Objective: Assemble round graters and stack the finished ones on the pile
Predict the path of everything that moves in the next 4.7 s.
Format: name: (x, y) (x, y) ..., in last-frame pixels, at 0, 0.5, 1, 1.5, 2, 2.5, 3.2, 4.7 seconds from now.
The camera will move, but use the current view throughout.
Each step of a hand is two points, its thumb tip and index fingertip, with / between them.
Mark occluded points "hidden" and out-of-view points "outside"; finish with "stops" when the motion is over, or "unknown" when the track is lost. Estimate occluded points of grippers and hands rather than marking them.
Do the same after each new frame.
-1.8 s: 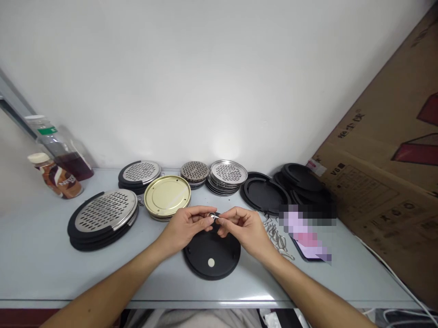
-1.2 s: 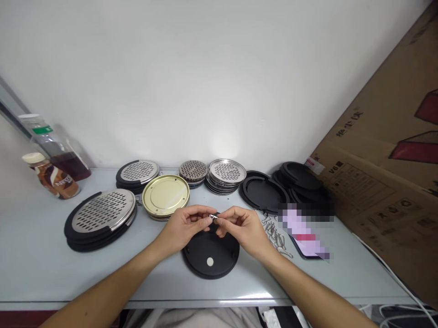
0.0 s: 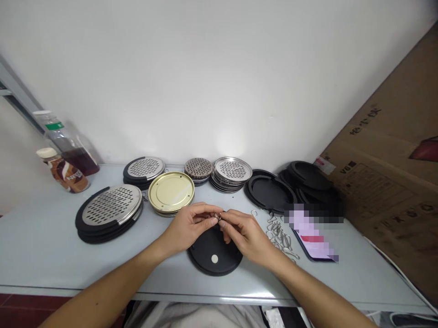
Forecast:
small metal hook: (218, 218) (216, 218) (215, 220) (215, 219) (216, 215) (220, 217) (217, 206) (215, 209)
left hand: (218, 219)/(225, 210) (216, 216)/(223, 214) (218, 219)/(219, 220) (212, 217)/(220, 220) (211, 214)/(215, 210) (218, 216)/(220, 218) (212, 207)/(217, 207) (209, 209)/(214, 211)
right hand: (221, 222)/(224, 237) (219, 223)/(214, 230) (219, 227)/(222, 242) (222, 227)/(219, 236) (227, 220)/(220, 224) (220, 225)/(220, 215) (227, 210)/(220, 207) (225, 212)/(214, 209)

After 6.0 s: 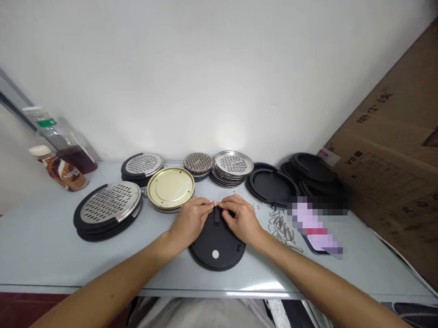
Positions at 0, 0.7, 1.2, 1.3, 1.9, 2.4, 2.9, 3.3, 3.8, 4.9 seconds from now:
round grater in black holder: (217, 239) (217, 240) (216, 239) (215, 239) (216, 239) (218, 239) (228, 231) (218, 215) (217, 208) (147, 154)
small metal hook: (216, 204) (218, 204) (220, 204) (220, 204) (222, 204) (226, 203) hidden hidden hidden hidden
left hand: (212, 208)/(220, 208) (213, 208)/(221, 208) (212, 207)/(221, 206) (212, 207)/(222, 206) (214, 210)/(221, 202) (214, 296)/(233, 227) (223, 261)/(234, 217) (201, 191)/(208, 197) (201, 190)/(205, 188) (132, 148)/(134, 150)
right hand: (225, 209)/(215, 208) (227, 209)/(219, 212) (227, 208)/(220, 203) (227, 208)/(220, 202) (231, 205)/(223, 196) (230, 207)/(225, 198) (233, 198)/(228, 206) (237, 188)/(240, 210) (237, 199)/(234, 209) (231, 205)/(220, 209)

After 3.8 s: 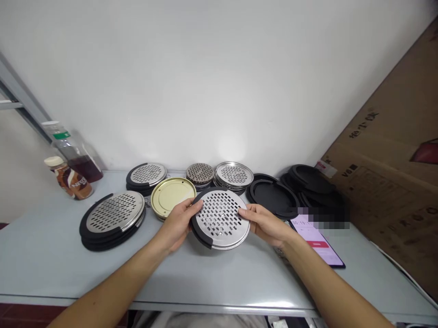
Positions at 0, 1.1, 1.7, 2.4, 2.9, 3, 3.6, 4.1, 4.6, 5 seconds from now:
round grater in black holder: (220, 219) (153, 164) (147, 169) stops
gold metal plate: (172, 197) (172, 197) (172, 197) (175, 196) (176, 190) (183, 191) (226, 241) stops
left hand: (204, 200)/(208, 198) (139, 158)/(140, 160) (137, 167)/(131, 173) (158, 186)/(157, 187) (155, 180)/(159, 181) (162, 183)/(166, 182) (203, 230)/(207, 229) (217, 282)/(225, 225) (218, 277)/(222, 221) (218, 277)/(221, 222)
right hand: (239, 210)/(235, 220) (233, 216)/(223, 219) (227, 220)/(221, 219) (226, 238)/(223, 223) (230, 236)/(224, 214) (236, 224)/(229, 206) (239, 215)/(230, 208) (247, 278)/(223, 213) (241, 274)/(222, 215) (229, 257)/(221, 214)

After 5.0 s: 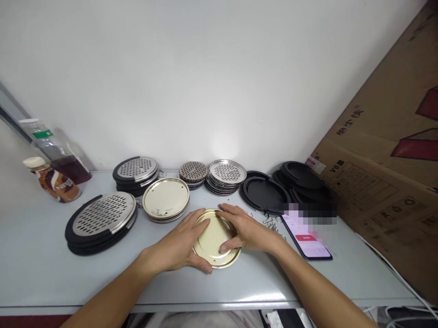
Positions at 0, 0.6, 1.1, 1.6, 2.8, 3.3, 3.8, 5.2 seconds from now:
small perforated metal disc: (193, 170) (193, 170) (193, 170) (193, 170) (195, 170) (225, 230) (219, 239) (216, 239)
left hand: (211, 276)/(214, 221) (210, 276)/(214, 220) (210, 280)/(214, 222) (209, 280)/(214, 224) (201, 178)/(192, 168) (221, 269)/(223, 228) (201, 277)/(216, 229) (203, 275)/(209, 234)
right hand: (221, 255)/(214, 213) (223, 255)/(214, 214) (219, 219)/(215, 210) (215, 215)/(212, 216) (225, 212)/(219, 210) (230, 205)/(225, 206) (226, 221)/(226, 222) (233, 208)/(229, 205)

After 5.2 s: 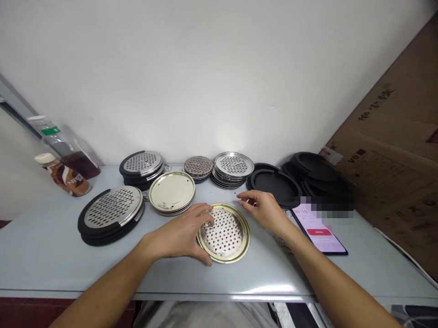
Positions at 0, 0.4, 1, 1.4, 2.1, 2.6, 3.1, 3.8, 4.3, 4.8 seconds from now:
gold metal plate: (224, 234) (224, 233) (222, 234) (223, 234) (223, 236) (223, 235) (223, 236) (222, 236) (222, 258) (223, 262)
slotted silver metal lid: (234, 164) (234, 164) (234, 164) (234, 164) (234, 164) (234, 164) (232, 163) (233, 163) (221, 229) (221, 232)
left hand: (210, 267)/(216, 228) (213, 269)/(221, 213) stops
right hand: (240, 202)/(236, 198) (239, 207)/(230, 207) (237, 209)/(229, 208) (236, 210)/(229, 209) (236, 210)/(229, 210) (238, 200)/(233, 195) (241, 179)/(236, 180) (258, 174)/(261, 169) (244, 226)/(241, 205) (238, 263)/(238, 213)

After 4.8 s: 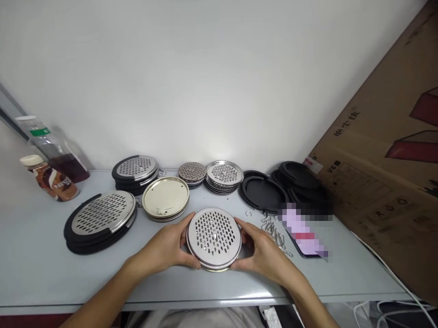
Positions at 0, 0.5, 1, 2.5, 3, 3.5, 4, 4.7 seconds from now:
black plastic holder: (264, 192) (264, 192) (264, 192) (264, 192) (264, 192) (267, 184) (286, 174) (259, 225)
right hand: (230, 268)/(231, 218) (233, 272)/(232, 220) (233, 273)/(230, 225) (230, 274)/(226, 225) (286, 198)/(294, 196) (287, 177)/(291, 178) (304, 167)/(305, 158) (276, 214)/(272, 202)

